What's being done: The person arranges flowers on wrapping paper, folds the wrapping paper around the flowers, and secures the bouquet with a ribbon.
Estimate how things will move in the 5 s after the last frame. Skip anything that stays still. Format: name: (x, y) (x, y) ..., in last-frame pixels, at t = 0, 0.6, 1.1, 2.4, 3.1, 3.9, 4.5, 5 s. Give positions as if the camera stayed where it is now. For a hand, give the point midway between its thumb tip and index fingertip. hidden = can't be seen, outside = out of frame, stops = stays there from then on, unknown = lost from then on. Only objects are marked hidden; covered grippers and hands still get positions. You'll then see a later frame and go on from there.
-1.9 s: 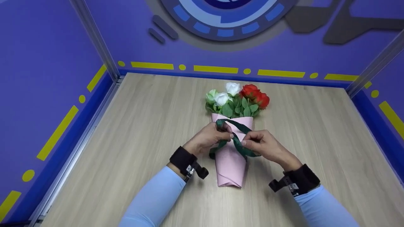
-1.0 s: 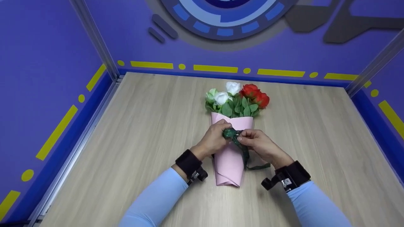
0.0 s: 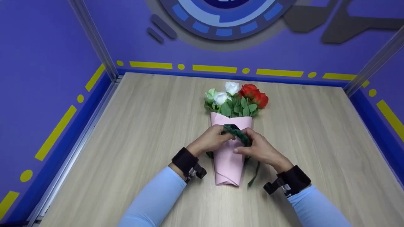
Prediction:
dark green ribbon: (235, 131) (241, 124) (238, 121) (233, 130) (233, 142) (230, 142) (230, 144) (228, 154)
left hand: (237, 139) (218, 127) (218, 123) (233, 133) (238, 139) (220, 140) (202, 140) (186, 154)
right hand: (239, 144) (257, 142) (270, 127) (241, 138) (240, 140) (247, 147) (258, 154) (276, 161)

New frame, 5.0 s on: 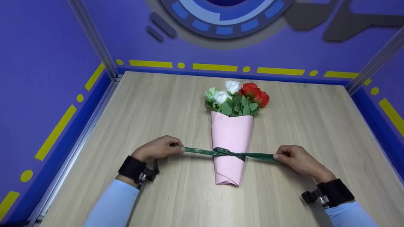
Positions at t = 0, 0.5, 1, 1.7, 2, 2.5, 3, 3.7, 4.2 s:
left hand: (186, 153) (174, 154) (168, 155) (167, 154) (161, 150) (157, 144) (203, 153) (214, 136) (218, 135)
right hand: (277, 161) (287, 162) (299, 161) (304, 160) (311, 160) (312, 154) (260, 154) (255, 157) (263, 161)

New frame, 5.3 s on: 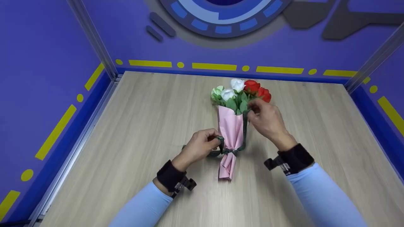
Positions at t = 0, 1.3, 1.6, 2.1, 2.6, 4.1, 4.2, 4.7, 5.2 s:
left hand: (223, 144) (221, 141) (216, 147) (213, 141) (210, 143) (230, 160) (228, 153) (234, 145) (231, 144)
right hand: (252, 112) (226, 142) (230, 143) (232, 145) (233, 145) (236, 138) (236, 139) (237, 142) (247, 167)

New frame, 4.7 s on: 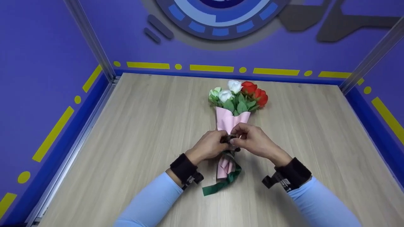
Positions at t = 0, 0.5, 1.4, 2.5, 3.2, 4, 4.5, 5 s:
left hand: (232, 146) (228, 145) (232, 146) (232, 149) (231, 147) (221, 147) (214, 151) (207, 151)
right hand: (234, 143) (245, 167) (235, 161) (237, 150) (236, 149) (247, 147) (251, 153) (254, 155)

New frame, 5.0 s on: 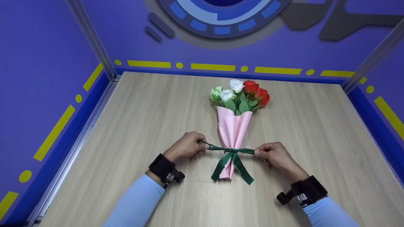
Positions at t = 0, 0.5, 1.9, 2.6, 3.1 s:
left hand: (209, 150) (207, 151) (216, 164) (221, 145) (222, 165)
right hand: (256, 155) (259, 156) (247, 172) (246, 147) (244, 152)

